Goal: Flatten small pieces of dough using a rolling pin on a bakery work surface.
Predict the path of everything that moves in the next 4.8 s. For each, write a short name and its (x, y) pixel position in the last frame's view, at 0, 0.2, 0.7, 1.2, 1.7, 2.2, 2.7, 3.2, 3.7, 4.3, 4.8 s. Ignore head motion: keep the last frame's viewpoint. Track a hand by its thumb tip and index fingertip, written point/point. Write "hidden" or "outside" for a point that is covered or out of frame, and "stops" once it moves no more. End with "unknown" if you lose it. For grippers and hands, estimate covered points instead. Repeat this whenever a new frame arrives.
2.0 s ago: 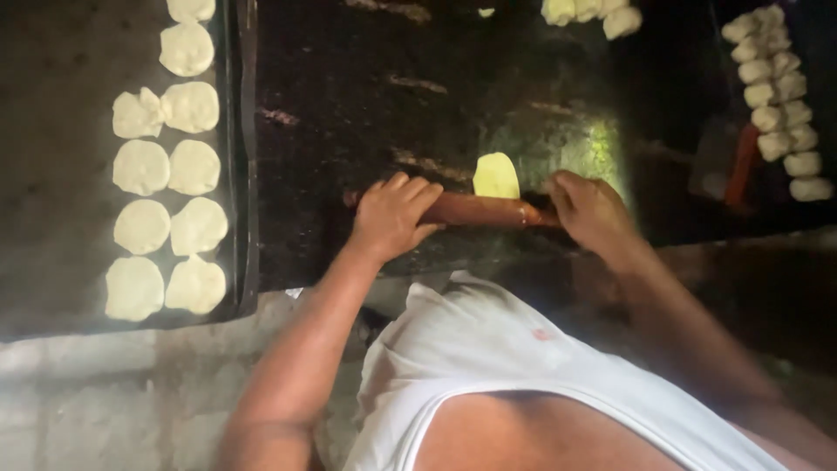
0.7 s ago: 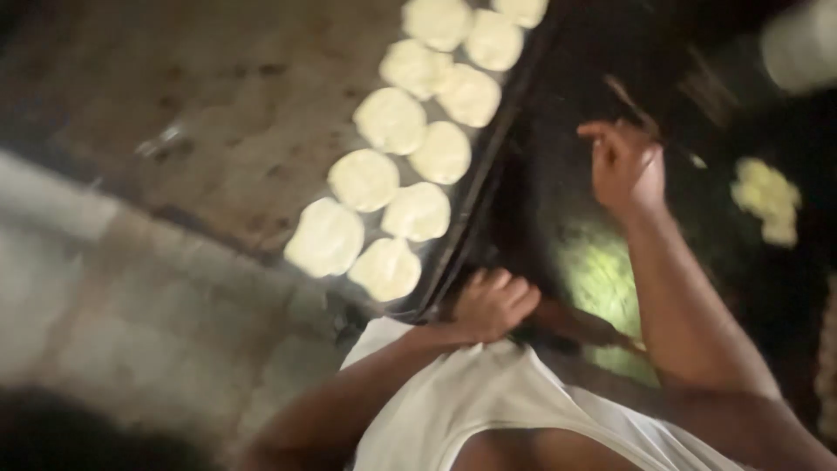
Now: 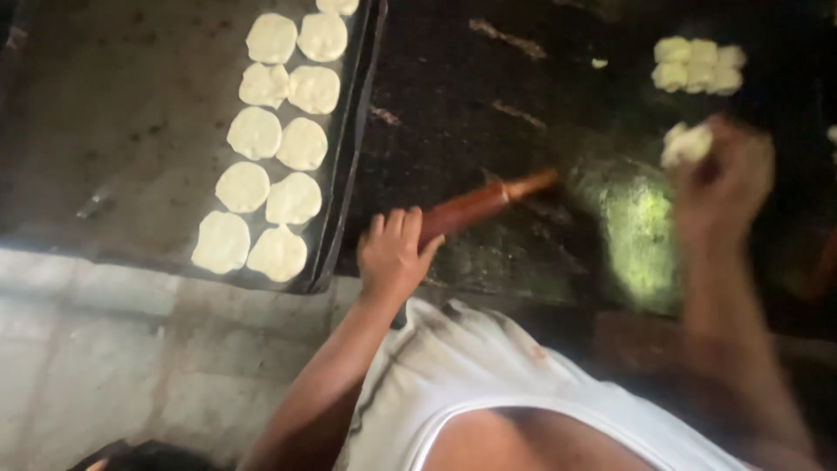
wooden rolling pin: (458, 213) (461, 190) (521, 221) (542, 255) (472, 285) (447, 256) (451, 254) (467, 236) (478, 180) (541, 210) (503, 280)
small dough piece: (687, 144) (555, 227) (580, 234) (580, 234) (543, 234) (290, 2) outside stops
small dough piece: hidden hidden hidden hidden hidden hidden hidden (671, 83) (567, 232) (561, 241) (550, 235)
left hand: (441, 242)/(419, 210) (448, 223)/(423, 196) (494, 235)/(480, 199) (520, 266)/(516, 226) (448, 302)/(457, 259) (423, 270)/(423, 246) (419, 270)/(421, 241) (441, 263)/(430, 225) (457, 208)/(434, 179) (519, 206)/(504, 178) (470, 285)/(489, 247)
right hand: (678, 156)/(696, 133) (554, 252)/(563, 216) (609, 246)/(612, 239) (642, 244)/(640, 240) (569, 238)/(570, 224) (328, 16)/(326, 1) (461, 56)/(447, 49) (670, 104)/(667, 81) (537, 284)/(555, 229) (655, 184)/(656, 180) (558, 230)/(567, 210)

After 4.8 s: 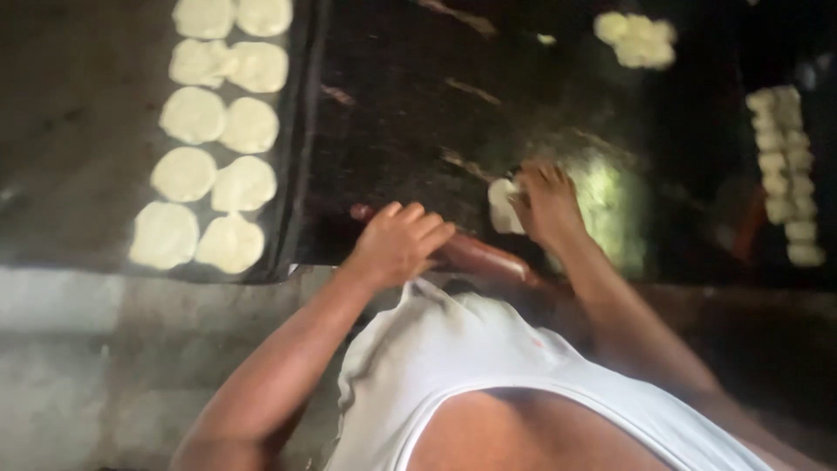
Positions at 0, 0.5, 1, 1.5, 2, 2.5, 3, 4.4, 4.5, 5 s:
wooden rolling pin: (464, 253) (437, 241) (427, 252) (436, 235) (421, 172) (488, 201) (487, 206) (429, 244) (427, 240) (428, 214)
small dough piece: (506, 205) (275, 207) (96, 234) stops
small dough piece: hidden hidden hidden hidden (507, 199) (125, 171) stops
left hand: (431, 261)/(448, 220) (413, 231)/(411, 205) (406, 239)/(408, 223) (407, 256)/(405, 212) (406, 204)/(379, 176) (465, 209)/(452, 170) (467, 214)/(463, 171) (399, 238)/(401, 226) (393, 245)/(397, 227) (405, 242)/(395, 199)
right hand: (513, 200)/(520, 179) (285, 187)/(263, 148) (187, 145)/(156, 136) (617, 86)/(628, 33) (527, 220)/(525, 181) (568, 215)/(564, 210) (567, 200)/(569, 196) (302, 60)/(282, 54) (399, 59)/(386, 52) (592, 57)/(601, 17)

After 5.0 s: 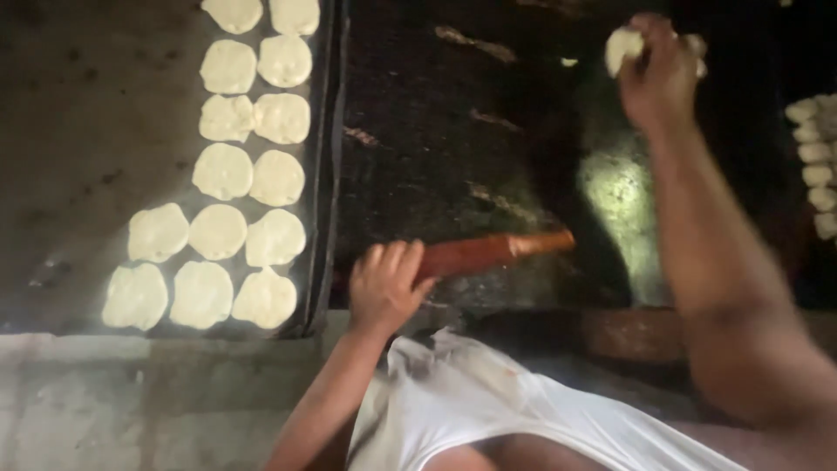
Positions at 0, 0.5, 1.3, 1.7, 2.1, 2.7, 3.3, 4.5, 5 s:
wooden rolling pin: (458, 258) (460, 191) (503, 245) (462, 291) (447, 285) (460, 277) (452, 218) (524, 254) (465, 299)
small dough piece: (624, 50) (544, 234) (534, 218) (529, 234) (203, 179) (166, 166) stops
small dough piece: (653, 45) (653, 45) (653, 45) (653, 45) hidden hidden (615, 172) (553, 228) (533, 250)
left hand: (435, 287)/(424, 244) (444, 218)/(419, 194) (484, 270)/(485, 227) (436, 308)/(432, 267) (424, 283)/(425, 262) (431, 289)/(429, 269) (439, 251)/(414, 224) (504, 269)/(499, 229) (435, 312)/(445, 272)
right hand: (619, 82)/(628, 42) (527, 278)/(540, 229) (576, 224)/(570, 211) (537, 229)/(542, 220) (211, 188)/(203, 176) (475, 87)/(467, 82) (618, 172)/(633, 155) (622, 229)/(622, 220) (545, 249)/(546, 237)

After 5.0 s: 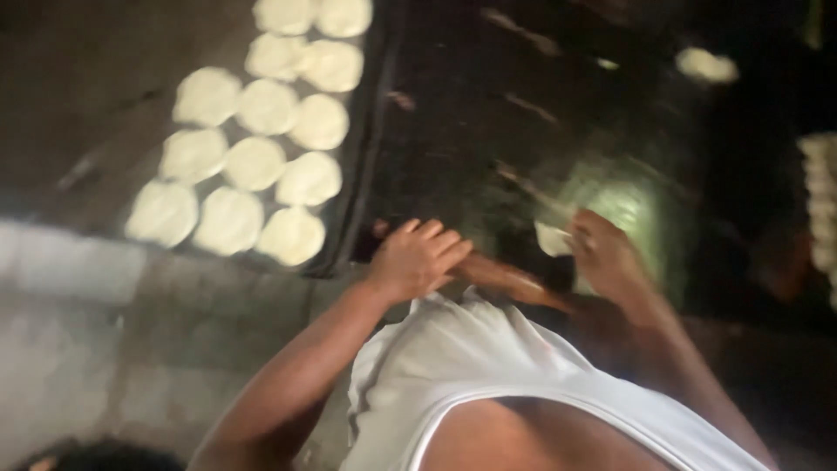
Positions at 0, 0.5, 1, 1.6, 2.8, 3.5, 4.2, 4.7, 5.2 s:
wooden rolling pin: (484, 272) (468, 255) (479, 257) (486, 208) (539, 227) (477, 238) (452, 239) (482, 234) (478, 175)
small dough piece: (555, 237) (240, 50) (225, 34) stops
small dough piece: hidden hidden hidden (682, 79) (578, 211) (492, 193) outside stops
small dough piece: hidden hidden hidden (711, 70) (711, 70) (711, 70) (711, 70) (707, 70) (573, 220)
left hand: (451, 281)/(469, 242) (440, 257)/(445, 235) (445, 255)/(449, 239) (450, 232)/(440, 194) (520, 239)/(523, 197) (443, 248)/(442, 218) (422, 245)/(429, 224) (448, 248)/(443, 211) (454, 204)/(432, 175)
right hand: (566, 238)/(569, 227) (247, 49)/(240, 35) (445, 33)/(434, 25) (683, 90)/(688, 67) (621, 231)/(615, 224) (496, 171)/(487, 160) outside (696, 69)/(720, 37) (566, 242)/(593, 191)

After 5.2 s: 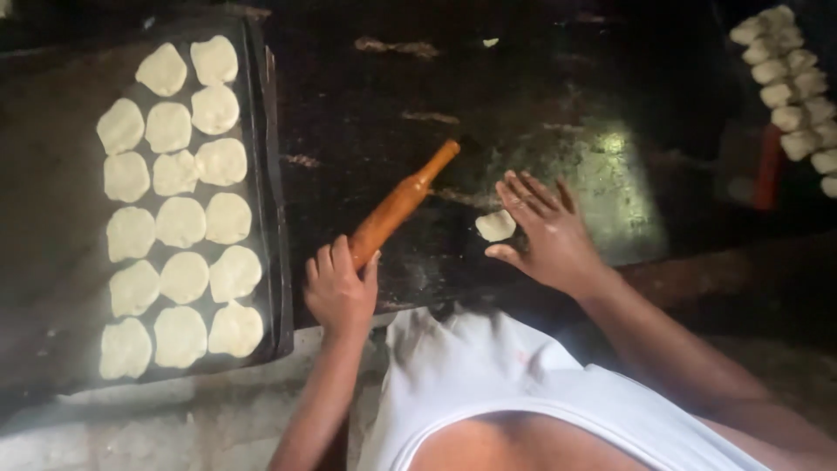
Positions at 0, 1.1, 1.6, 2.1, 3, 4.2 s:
wooden rolling pin: (388, 216) (469, 252) (425, 290) (394, 282) (401, 281) (421, 268)
small dough piece: (496, 225) (490, 222) (464, 243) (321, 177) (108, 78) (108, 78)
left hand: (376, 251)/(342, 235) (445, 275)/(443, 234) (396, 311)/(384, 273) (375, 291)/(367, 271) (375, 285)/(368, 274) (382, 290)/(378, 269)
right hand: (495, 251)/(499, 193) (544, 214)/(543, 208) (461, 215)/(462, 204) unknown

